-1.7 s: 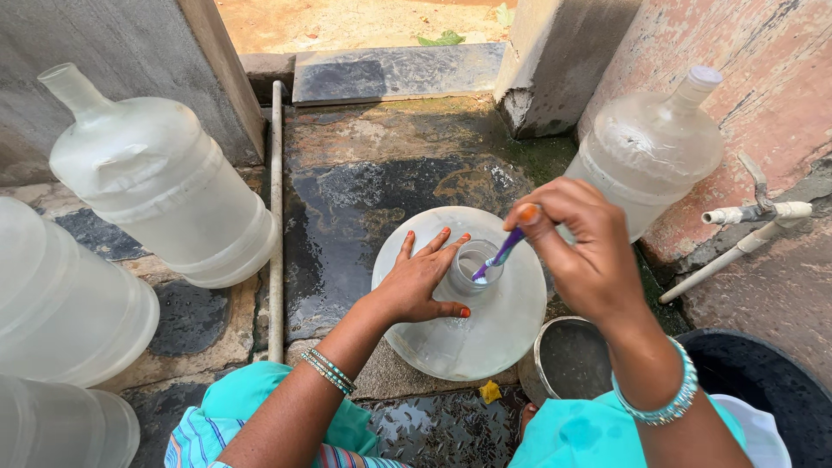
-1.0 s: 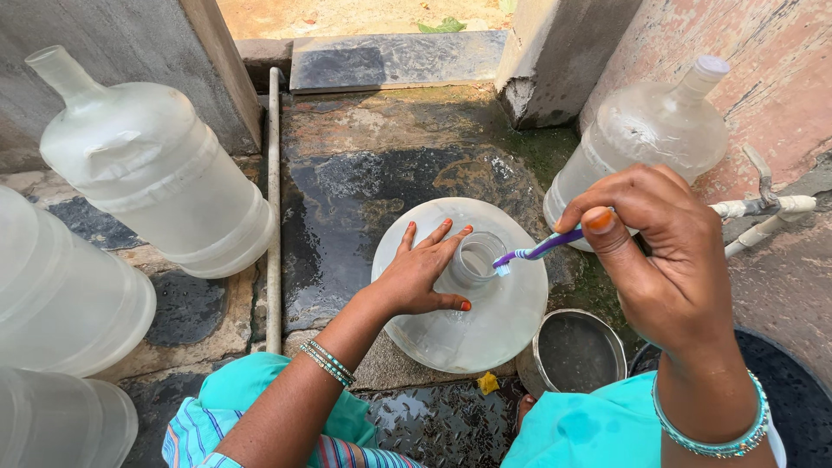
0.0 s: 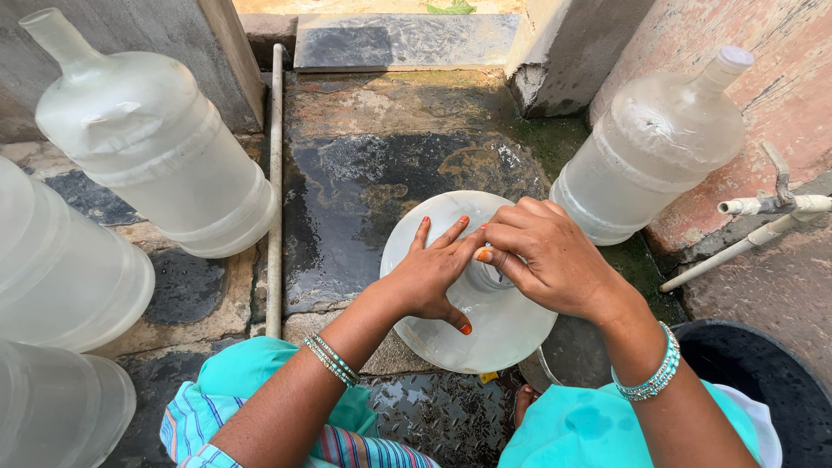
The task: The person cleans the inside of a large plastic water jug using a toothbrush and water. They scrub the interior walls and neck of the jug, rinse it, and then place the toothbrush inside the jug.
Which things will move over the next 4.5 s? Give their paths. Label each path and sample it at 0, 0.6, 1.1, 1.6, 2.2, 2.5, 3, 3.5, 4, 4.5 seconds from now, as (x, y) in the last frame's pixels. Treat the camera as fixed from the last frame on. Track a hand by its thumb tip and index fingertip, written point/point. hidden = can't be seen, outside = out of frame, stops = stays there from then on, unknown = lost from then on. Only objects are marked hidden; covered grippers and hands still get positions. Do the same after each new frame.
purple and blue toothbrush: (491, 257) (508, 240) (519, 230) (508, 255) (481, 246) (478, 251) (515, 239) (543, 238) stops
left hand: (461, 340)/(483, 230) (472, 333)/(480, 232) (476, 325)/(470, 226) (482, 328)/(480, 242) (465, 289)/(475, 228) (467, 297)/(481, 225) (445, 280)/(478, 232) (447, 277)/(480, 227) (451, 276)/(482, 223) (456, 277)/(484, 223)
right hand: (488, 259)/(491, 250) (531, 198)/(515, 215) (552, 202)/(530, 216) (524, 222)/(509, 240) (488, 225)/(478, 231) (476, 229)/(475, 228) (530, 215)/(522, 218) (566, 220)/(555, 220) (571, 219)/(561, 219) (571, 214)/(561, 218)

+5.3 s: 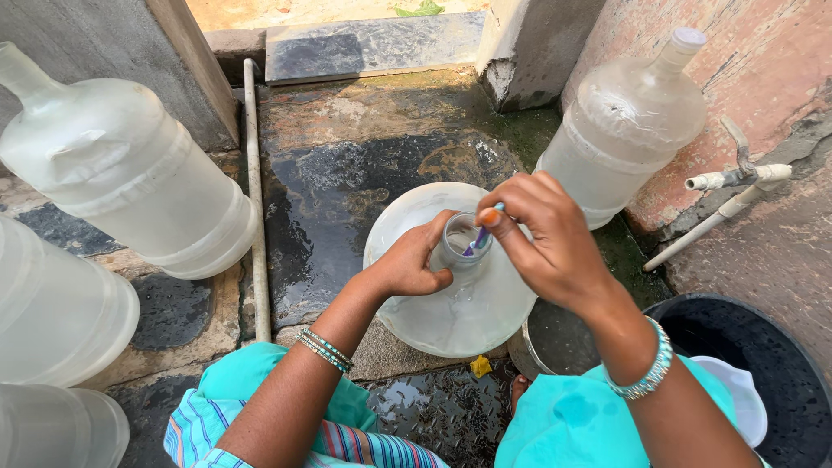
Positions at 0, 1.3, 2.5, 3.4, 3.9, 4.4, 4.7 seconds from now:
purple and blue toothbrush: (482, 234) (475, 247) (472, 251) (474, 234) (465, 254) (462, 229) (471, 217)
large translucent plastic water jug: (450, 270) (450, 277) (458, 283) (448, 275) (439, 287) (438, 272) (438, 270)
left hand: (444, 276)/(466, 222) (437, 283)/(463, 231) (447, 293)/(470, 217) (487, 276)/(466, 218) (453, 309)/(476, 230) (460, 280)/(451, 217) (452, 280)/(455, 212)
right hand: (485, 213)/(489, 216) (462, 211)/(471, 218) (467, 211)/(470, 227) (482, 198)/(474, 215) (462, 221)/(465, 238) (469, 190)/(462, 209) (495, 172)/(481, 192)

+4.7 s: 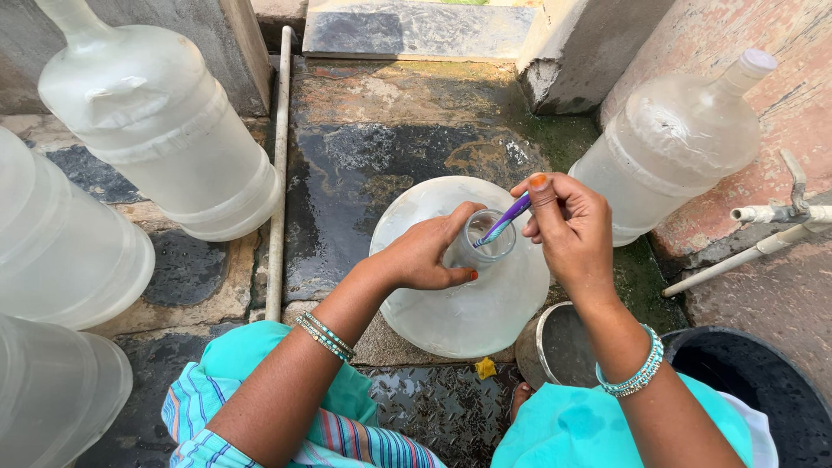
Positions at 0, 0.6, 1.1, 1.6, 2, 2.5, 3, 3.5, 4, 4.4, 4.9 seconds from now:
purple and blue toothbrush: (504, 220) (509, 236) (509, 228) (499, 214) (504, 237) (537, 226) (522, 224) (509, 229) (502, 231) (501, 240) (562, 231)
left hand: (471, 280)/(484, 212) (466, 332)/(500, 211) (478, 304)/(490, 212) (475, 283)/(476, 204) (490, 323)/(494, 219) (478, 313)/(482, 214) (478, 294)/(479, 218) (484, 290)/(483, 219) (489, 280)/(484, 216) (468, 290)/(487, 231) (461, 282)/(485, 225)
right hand: (538, 176)/(517, 195) (516, 190)/(513, 215) (523, 180)/(511, 205) (516, 198)/(503, 201) (502, 216)/(498, 226) (549, 197)/(538, 209) (543, 192)/(531, 204) (517, 202)/(513, 215) (507, 207)/(506, 218) (513, 221)/(504, 231) (600, 204)/(573, 217)

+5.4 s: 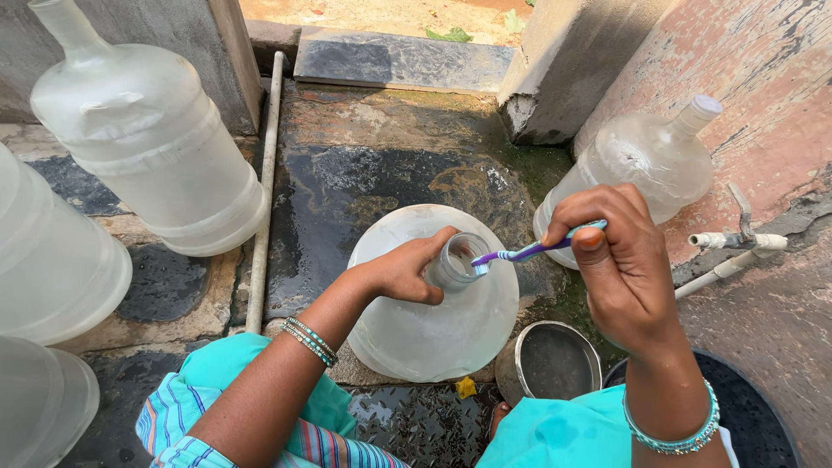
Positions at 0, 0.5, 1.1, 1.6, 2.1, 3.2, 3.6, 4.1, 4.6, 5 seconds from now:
purple and blue toothbrush: (533, 248) (508, 265) (533, 266) (502, 268) (486, 243) (486, 232) (487, 248) (510, 252) (513, 265) (529, 263)
left hand: (436, 296)/(464, 245) (442, 310)/(472, 258) (442, 310)/(469, 262) (452, 319)/(472, 268) (472, 287)/(469, 223) (466, 296)/(478, 249) (468, 304)/(486, 252) (467, 305)/(482, 259) (463, 310)/(480, 263) (458, 313)/(477, 268)
right hand: (562, 224)/(543, 236) (537, 227)/(524, 250) (584, 243)/(556, 261) (525, 234)/(515, 256) (491, 217)/(488, 232) (516, 205)/(499, 213) (513, 224)/(497, 228) (543, 225)/(528, 232) (542, 246)/(530, 247) (555, 232)/(539, 252)

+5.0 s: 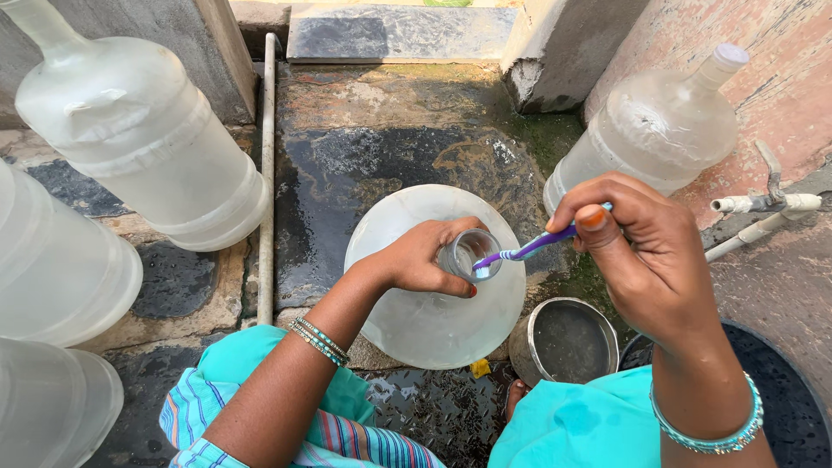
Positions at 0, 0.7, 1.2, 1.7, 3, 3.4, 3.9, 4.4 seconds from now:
purple and blue toothbrush: (538, 242) (508, 243) (499, 238) (493, 235) (491, 247) (501, 237) (484, 290) (497, 227)
large translucent plastic water jug: (435, 277) (436, 277) (436, 283) (438, 277) (448, 276) (438, 268) (444, 289) (449, 267)
left hand: (468, 294)/(486, 247) (467, 295)/(481, 253) (474, 305)/(487, 262) (480, 297)/(498, 238) (480, 305)/(511, 244) (484, 288)/(501, 239) (477, 330)/(495, 290) (504, 283)/(481, 212)
right hand: (566, 208)/(550, 229) (528, 202)/(518, 227) (472, 264)/(478, 259) (521, 194)/(502, 216) (504, 210)/(492, 227) (529, 198)/(509, 221) (470, 269)/(488, 267) (508, 185)/(498, 210)

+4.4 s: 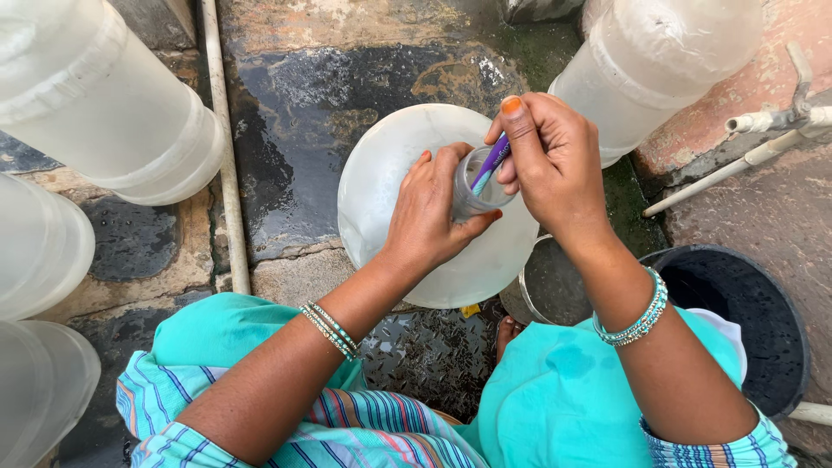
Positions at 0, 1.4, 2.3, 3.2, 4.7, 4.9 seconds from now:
purple and blue toothbrush: (493, 160) (470, 210) (477, 212) (469, 152) (463, 160) (462, 170)
large translucent plastic water jug: (438, 207) (431, 215) (431, 222) (420, 196) (424, 197) (426, 210)
left hand: (498, 221)/(473, 143) (454, 237)/(483, 193) (445, 255)/(479, 197) (475, 214)/(453, 126) (470, 194)/(457, 132) (463, 221)/(475, 149)
right hand: (506, 108)/(493, 140) (474, 200)/(471, 190) (489, 186)/(478, 195) (502, 137)/(482, 135) (478, 139)/(464, 145) (476, 148)/(465, 156)

